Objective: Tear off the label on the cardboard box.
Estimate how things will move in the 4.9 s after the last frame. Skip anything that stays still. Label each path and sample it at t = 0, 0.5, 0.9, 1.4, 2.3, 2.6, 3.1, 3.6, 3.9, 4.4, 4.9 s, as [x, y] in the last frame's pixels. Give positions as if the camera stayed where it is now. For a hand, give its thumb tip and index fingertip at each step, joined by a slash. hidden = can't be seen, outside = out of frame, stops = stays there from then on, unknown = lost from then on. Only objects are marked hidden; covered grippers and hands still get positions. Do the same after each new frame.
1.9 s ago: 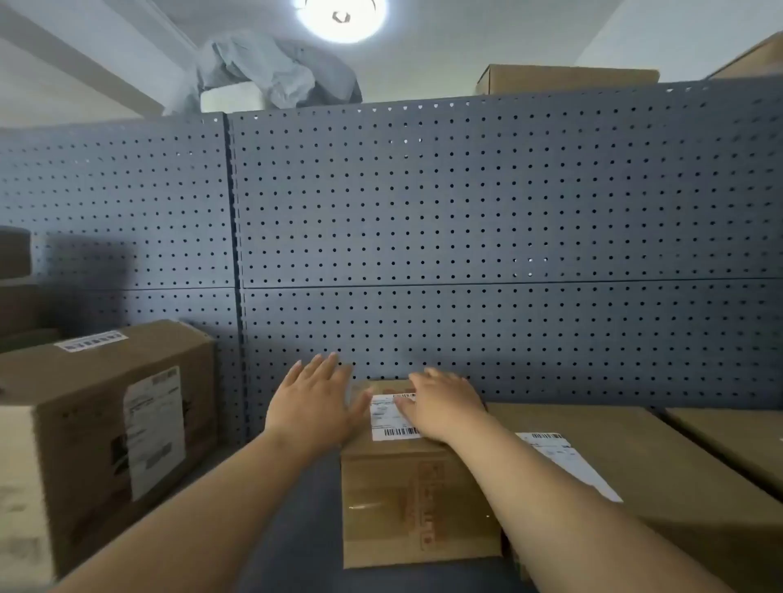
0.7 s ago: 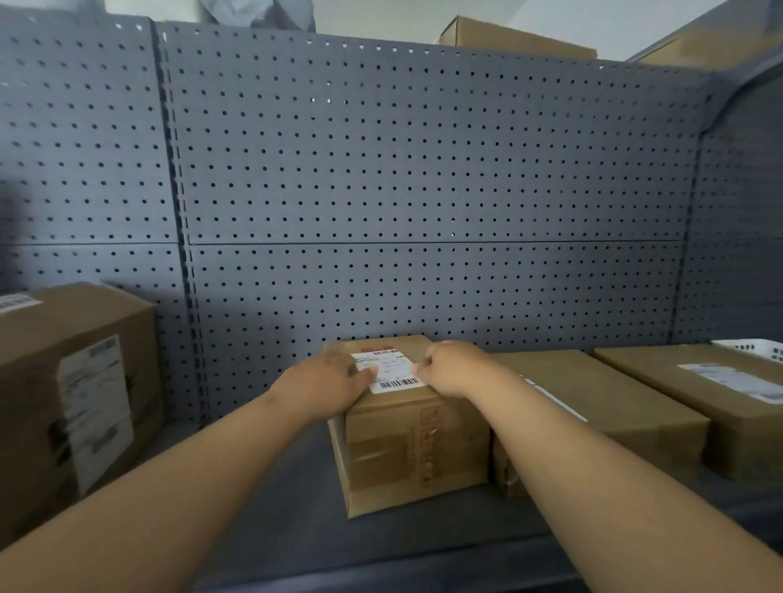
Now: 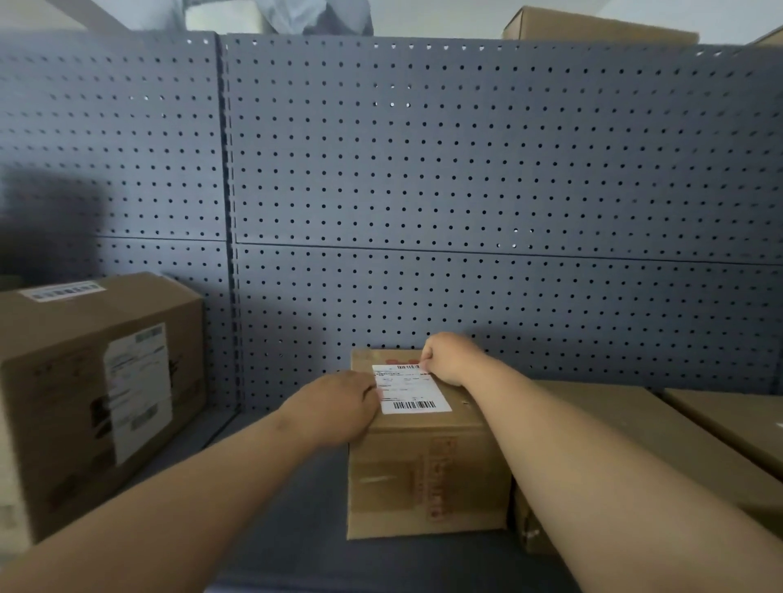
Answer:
left hand: [382, 383]/[382, 383] [383, 382]/[379, 392] [384, 381]/[374, 397] [384, 380]/[374, 399] [388, 380]/[376, 392] [391, 396]/[381, 382] [395, 402]/[384, 382] [393, 402]/[381, 382] [395, 398]/[379, 384] [391, 397]/[370, 391] [399, 405]/[373, 393]
right hand: [420, 363]/[425, 370] [429, 362]/[427, 374] [428, 362]/[430, 376] [443, 355]/[435, 364] [441, 341]/[446, 358] [415, 361]/[418, 371] [407, 348]/[417, 359] [386, 346]/[394, 354] [404, 330]/[413, 338] [397, 348]/[400, 346] [379, 360]/[387, 360]

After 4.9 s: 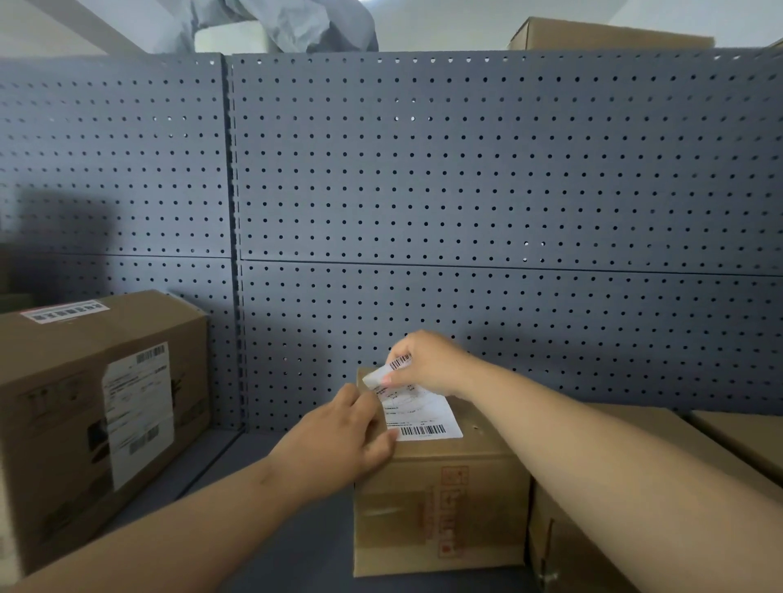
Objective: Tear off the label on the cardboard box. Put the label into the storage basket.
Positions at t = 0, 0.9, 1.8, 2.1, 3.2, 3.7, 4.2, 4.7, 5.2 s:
white shipping label: [417, 407] [395, 326] [352, 344] [353, 337] stops
left hand: [403, 432]/[377, 416] [404, 290]/[412, 298] [350, 324]/[338, 338] [328, 374]/[343, 356] [335, 365]/[364, 328] [340, 357]/[366, 326] [343, 354]/[368, 323] [335, 369]/[362, 336] [337, 366]/[369, 328]
right hand: [383, 381]/[392, 381] [384, 271]/[381, 282] [402, 378]/[414, 388] [416, 381]/[423, 390] [400, 386]/[410, 386] [402, 384]/[418, 384] [406, 382]/[422, 381] [411, 379]/[423, 382] [404, 386]/[420, 382]

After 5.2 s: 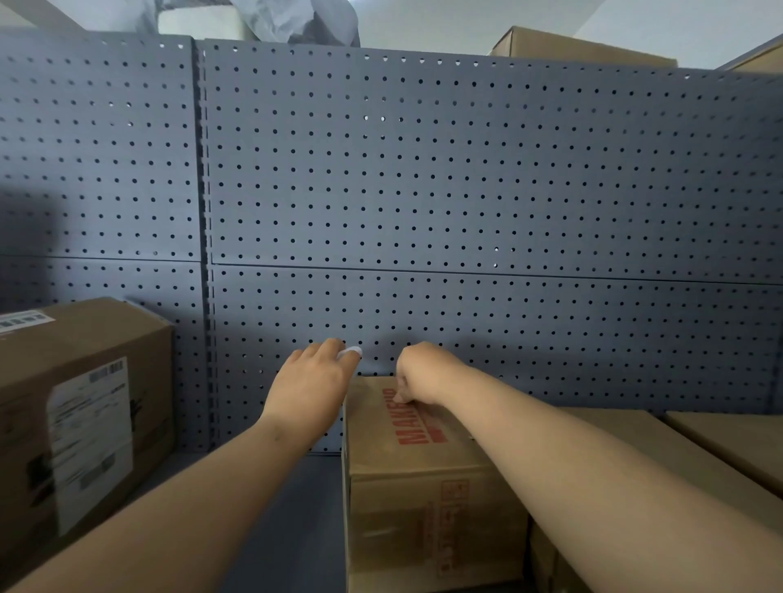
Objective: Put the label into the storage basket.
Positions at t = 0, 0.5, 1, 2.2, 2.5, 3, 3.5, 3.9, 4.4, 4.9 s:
white shipping label: [351, 351] [354, 355] [344, 354] [335, 371] [335, 374] [335, 379] [349, 378] [346, 377] [385, 352] [604, 352]
left hand: [323, 379]/[357, 338] [304, 415]/[342, 373] [293, 420]/[334, 371] [297, 433]/[319, 397] [290, 440]/[315, 400] [292, 421]/[318, 391] [315, 399]/[341, 369] [313, 395]/[340, 363] [364, 344]/[378, 321] [591, 349]/[582, 309]
right hand: [394, 398]/[409, 392] [403, 390]/[414, 389] [416, 378]/[410, 383] [382, 390]/[384, 400] [378, 396]/[390, 416] [378, 440]/[383, 449] [393, 444]/[403, 460] [411, 429]/[422, 457] [450, 419]/[456, 431] [671, 376]/[644, 387]

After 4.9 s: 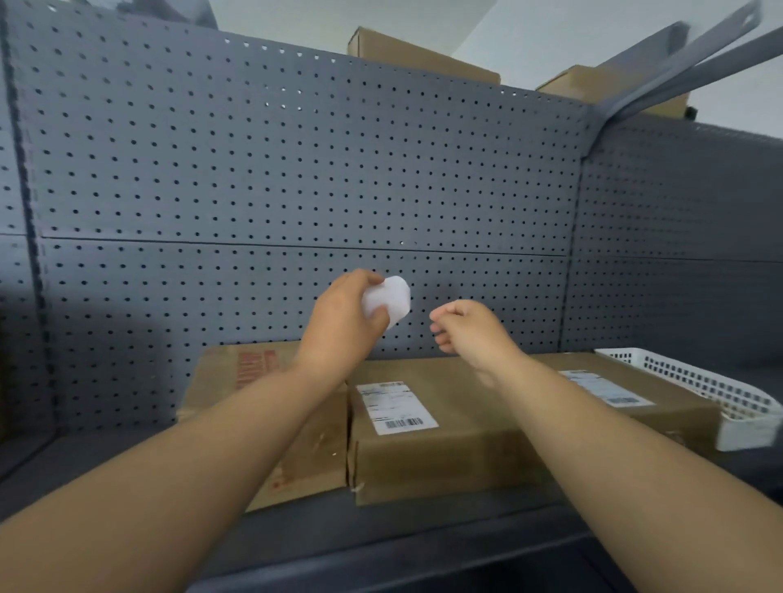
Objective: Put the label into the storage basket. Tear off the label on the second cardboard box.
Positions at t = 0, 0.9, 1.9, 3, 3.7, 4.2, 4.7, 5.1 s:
white shipping label: [389, 300] [626, 342] [697, 338] [651, 366] [647, 377] [647, 377] hidden hidden
left hand: [379, 297]/[378, 268] [630, 329]/[616, 326] [683, 312]/[689, 321] [641, 338]/[646, 342] [641, 336]/[644, 336] [612, 327]/[591, 321] [526, 331]/[505, 322] [420, 352]/[402, 347]
right hand: [443, 316]/[429, 327] [642, 340]/[629, 333] [708, 323]/[711, 324] [662, 361]/[673, 358] [659, 353]/[679, 352] [626, 333]/[621, 328] [553, 333]/[578, 329] [483, 356]/[505, 356]

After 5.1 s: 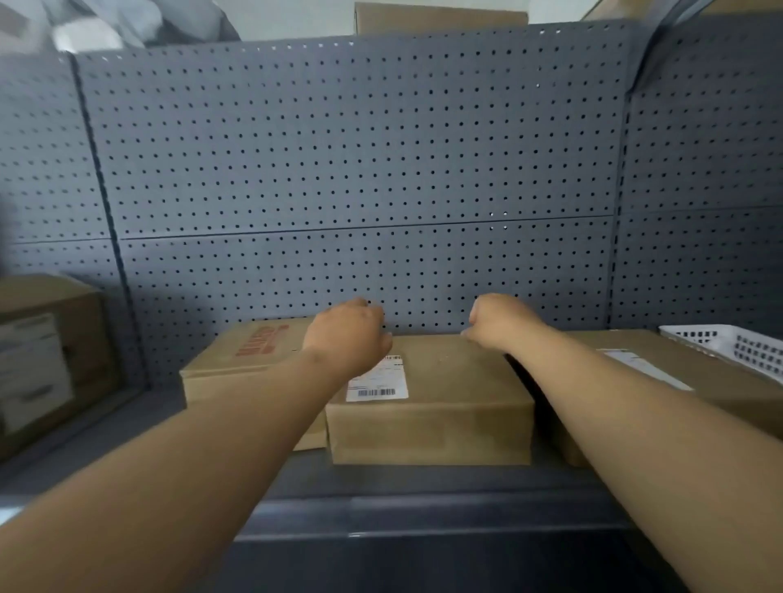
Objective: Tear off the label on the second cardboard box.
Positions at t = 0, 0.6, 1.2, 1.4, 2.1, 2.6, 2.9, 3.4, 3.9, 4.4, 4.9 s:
left hand: [386, 325]/[375, 321] [341, 347]/[333, 354] [343, 359]/[330, 369] [359, 387]/[326, 395] [353, 405]/[341, 382] [352, 407]/[341, 385] [352, 410]/[339, 389] [354, 408]/[340, 390] [357, 405]/[336, 387] [360, 408]/[343, 381] [357, 408]/[344, 380]
right hand: [472, 330]/[486, 330] [420, 344]/[429, 352] [410, 347]/[415, 355] [407, 349]/[415, 348] [396, 357]/[409, 354] [401, 350]/[409, 355] [407, 353]/[402, 356] [377, 355]/[391, 363] [367, 357]/[354, 360] [396, 356]/[399, 364] [377, 357]/[393, 362]

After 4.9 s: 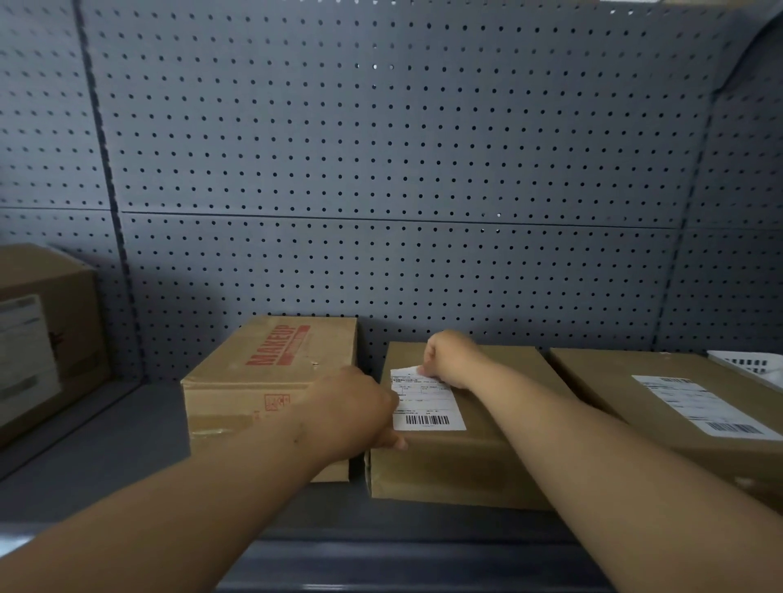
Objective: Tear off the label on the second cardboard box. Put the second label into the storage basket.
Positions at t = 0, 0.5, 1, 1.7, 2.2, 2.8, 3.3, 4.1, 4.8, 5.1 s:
white shipping label: [426, 401] [423, 402] [425, 406] [445, 341] [428, 347] [352, 287] [324, 279] [332, 299] [327, 307] [328, 309]
left hand: [403, 433]/[383, 397] [404, 433]/[381, 397] [407, 433]/[381, 399] [404, 435]/[374, 408] [428, 307]/[398, 296] [315, 296]/[321, 306] [348, 307]/[340, 305] [344, 337]/[350, 322] [346, 340]/[349, 325] [344, 346]/[347, 332]
right hand: [415, 369]/[432, 375] [405, 362]/[403, 368] [391, 373]/[392, 368] [462, 288]/[461, 300] [418, 267]/[421, 276] [464, 255]/[464, 224] [422, 404]/[416, 394] [435, 408]/[434, 414] [422, 391]/[418, 397] [420, 389]/[416, 395]

